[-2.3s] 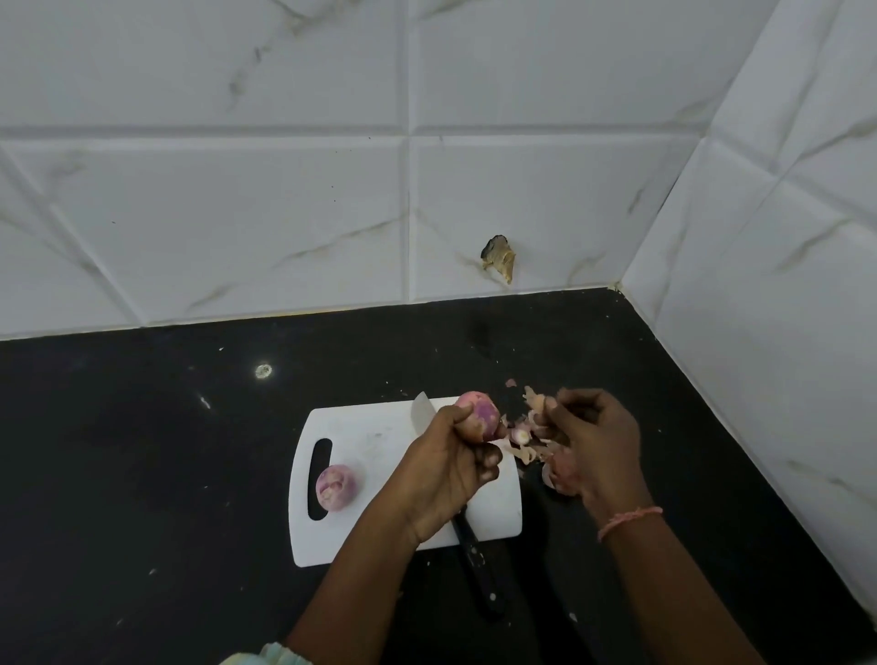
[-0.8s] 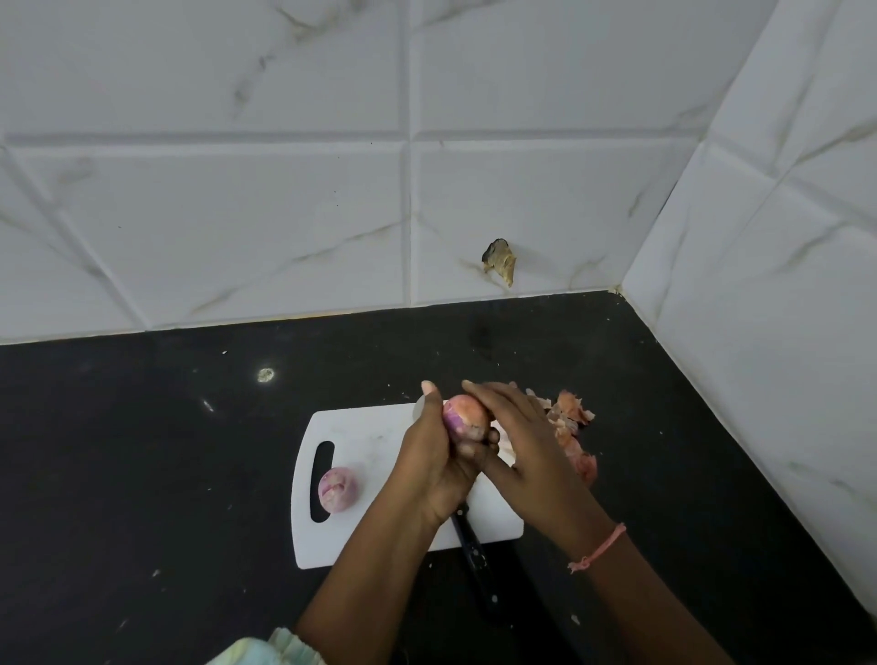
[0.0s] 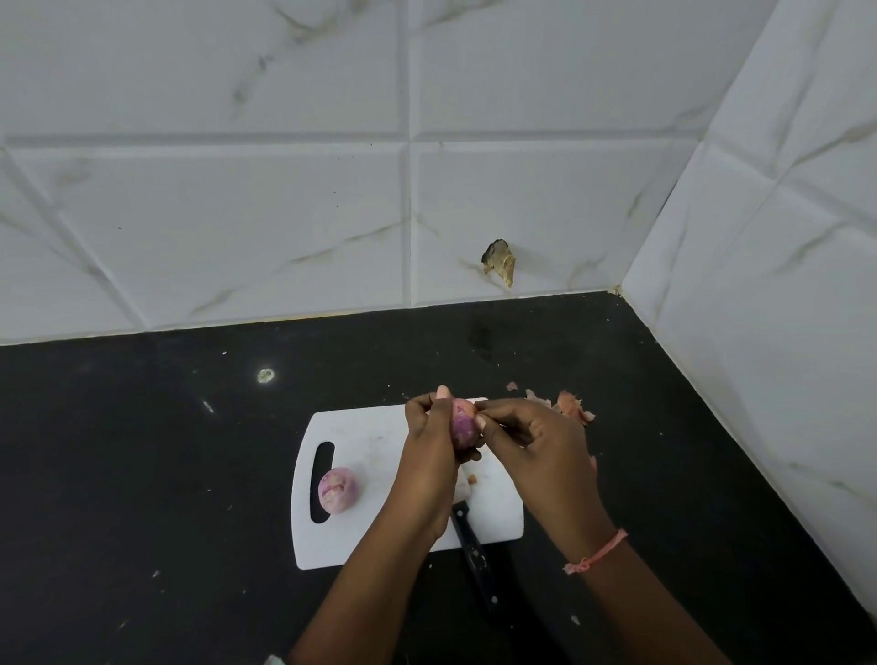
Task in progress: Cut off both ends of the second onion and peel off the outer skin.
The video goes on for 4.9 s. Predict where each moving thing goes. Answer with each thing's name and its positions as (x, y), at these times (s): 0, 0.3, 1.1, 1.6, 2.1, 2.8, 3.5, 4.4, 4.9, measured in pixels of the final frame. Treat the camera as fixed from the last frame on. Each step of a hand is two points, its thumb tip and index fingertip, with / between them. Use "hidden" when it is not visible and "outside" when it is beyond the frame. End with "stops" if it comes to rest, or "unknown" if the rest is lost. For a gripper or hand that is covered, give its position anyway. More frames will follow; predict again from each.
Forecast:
small red onion: (465, 424) (462, 426) (460, 422) (463, 422) (466, 415) (473, 412) (484, 414) (483, 412) (473, 407)
left hand: (443, 387)/(456, 396) (439, 388)/(446, 392) (442, 383)/(463, 400) (464, 412)/(477, 410) (444, 403)/(472, 400) (481, 409)/(485, 378) (506, 434)/(490, 382) (504, 434)/(483, 381) (497, 431)/(468, 387)
right hand: (482, 422)/(475, 410) (475, 423)/(474, 419) (472, 419)/(476, 406) (492, 409)/(492, 405) (529, 398)/(522, 397) (488, 410)/(487, 388) (503, 410)/(484, 393) (505, 407)/(489, 388) (501, 406)/(503, 406)

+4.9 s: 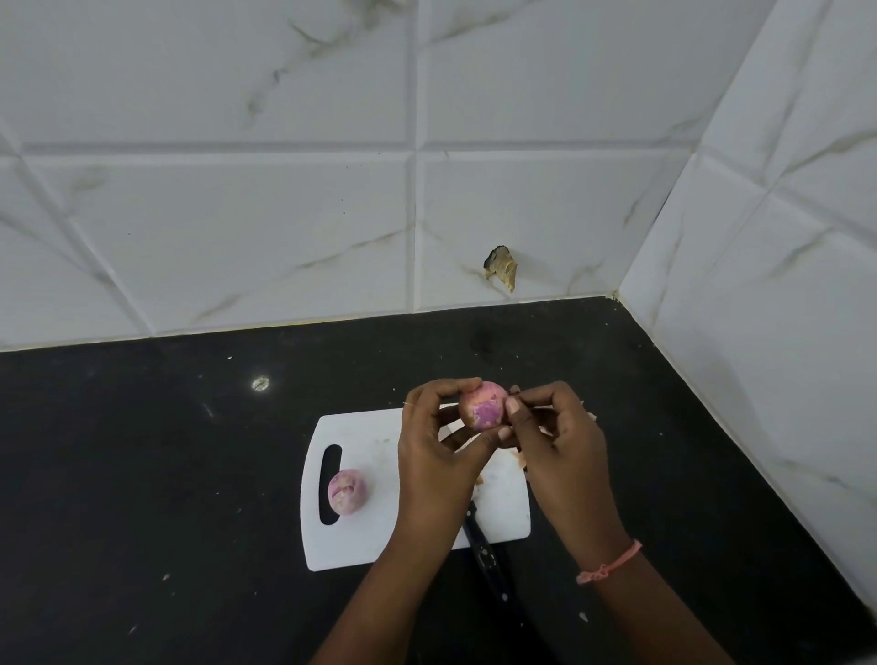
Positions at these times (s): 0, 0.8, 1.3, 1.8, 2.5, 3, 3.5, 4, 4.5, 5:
left hand: (508, 429)/(480, 386) (465, 397)/(478, 390) (501, 427)/(488, 381) (496, 425)/(482, 376) (495, 422)/(480, 377) (493, 421)/(472, 379) (511, 432)/(469, 372) (512, 433)/(473, 367) (500, 430)/(485, 382) (500, 419)/(481, 369)
right hand: (511, 404)/(513, 405) (569, 408)/(565, 403) (504, 413)/(507, 397) (511, 413)/(510, 397) (508, 412)/(508, 399) (504, 410)/(502, 391) (527, 410)/(531, 404) (509, 404)/(494, 386) (517, 397)/(506, 388) (513, 402)/(511, 396)

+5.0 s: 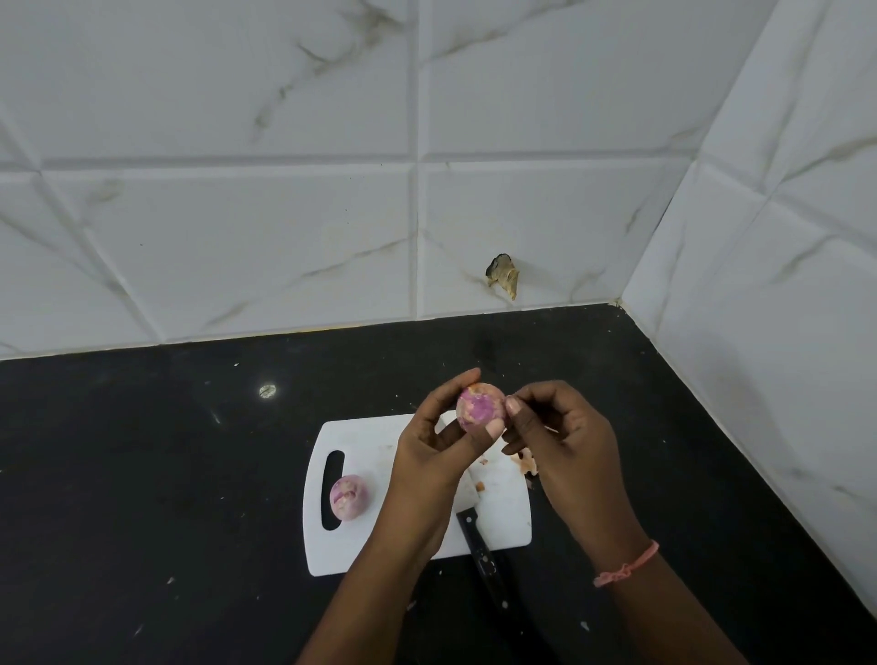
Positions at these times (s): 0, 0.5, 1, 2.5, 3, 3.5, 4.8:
left hand: (497, 425)/(479, 375) (502, 425)/(480, 382) (502, 421)/(494, 390) (482, 406)/(492, 390) (488, 410)/(487, 383) (495, 426)/(482, 384) (484, 414)/(479, 382)
right hand: (511, 408)/(509, 402) (556, 416)/(550, 386) (506, 418)/(511, 401) (509, 403)/(502, 401) (510, 394)/(512, 377) (513, 394)/(511, 390) (502, 407)/(503, 395)

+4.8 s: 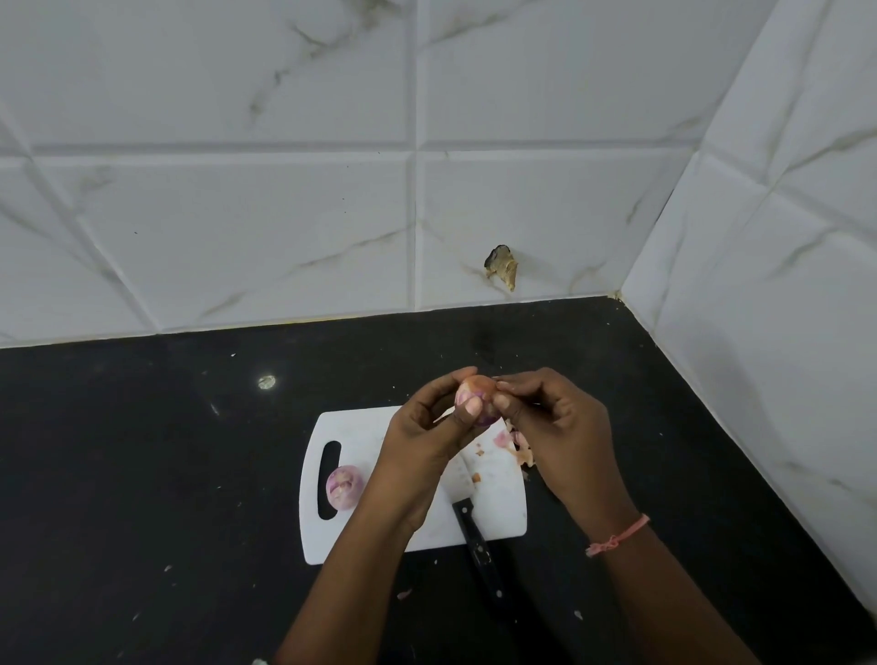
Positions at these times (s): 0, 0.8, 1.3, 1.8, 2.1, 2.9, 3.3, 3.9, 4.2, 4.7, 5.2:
left hand: (480, 405)/(475, 373) (468, 399)/(473, 376) (476, 399)/(473, 372) (467, 396)/(468, 369) (472, 402)/(464, 369) (459, 392)/(470, 383) (483, 414)/(476, 371) (480, 413)/(474, 371) (478, 403)/(479, 377) (493, 422)/(478, 378) (499, 430)/(483, 379)
right hand: (498, 399)/(499, 386) (557, 403)/(561, 398) (492, 408)/(498, 392) (499, 397)/(500, 383) (491, 401)/(493, 386) (556, 399)/(546, 379) (497, 404)/(496, 389) (514, 386)/(512, 383) (513, 387)/(508, 383) (535, 400)/(533, 380) (495, 408)/(499, 395)

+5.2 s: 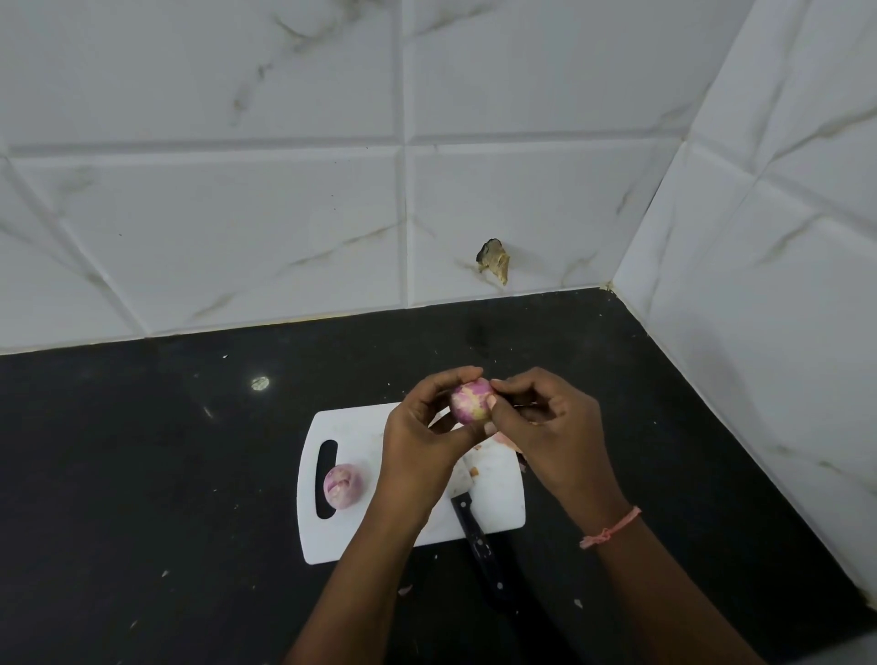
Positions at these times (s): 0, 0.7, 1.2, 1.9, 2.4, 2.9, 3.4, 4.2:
left hand: (495, 424)/(478, 373) (492, 415)/(472, 373) (494, 417)/(475, 373) (492, 414)/(474, 368) (486, 420)/(477, 371) (485, 419)/(480, 373) (480, 420)/(479, 378) (473, 409)/(480, 375)

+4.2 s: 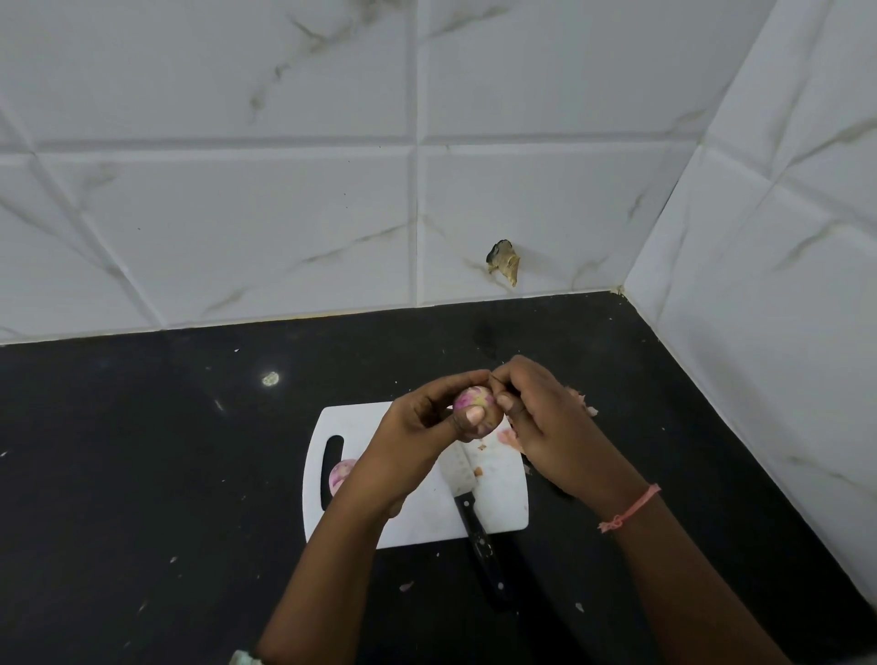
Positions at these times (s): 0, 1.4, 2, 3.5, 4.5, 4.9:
small red onion: (477, 410) (470, 401) (478, 404) (456, 416) (445, 399) (438, 412)
left hand: (478, 408)/(485, 375) (479, 387)/(482, 372) (475, 409)/(479, 381) (455, 446)/(466, 385) (435, 380)/(471, 380) (426, 389)/(473, 385)
right hand: (499, 395)/(496, 399) (494, 389)/(498, 386) (519, 380)/(520, 377) (462, 430)/(470, 413) (525, 396)/(530, 390) (562, 434)/(563, 410)

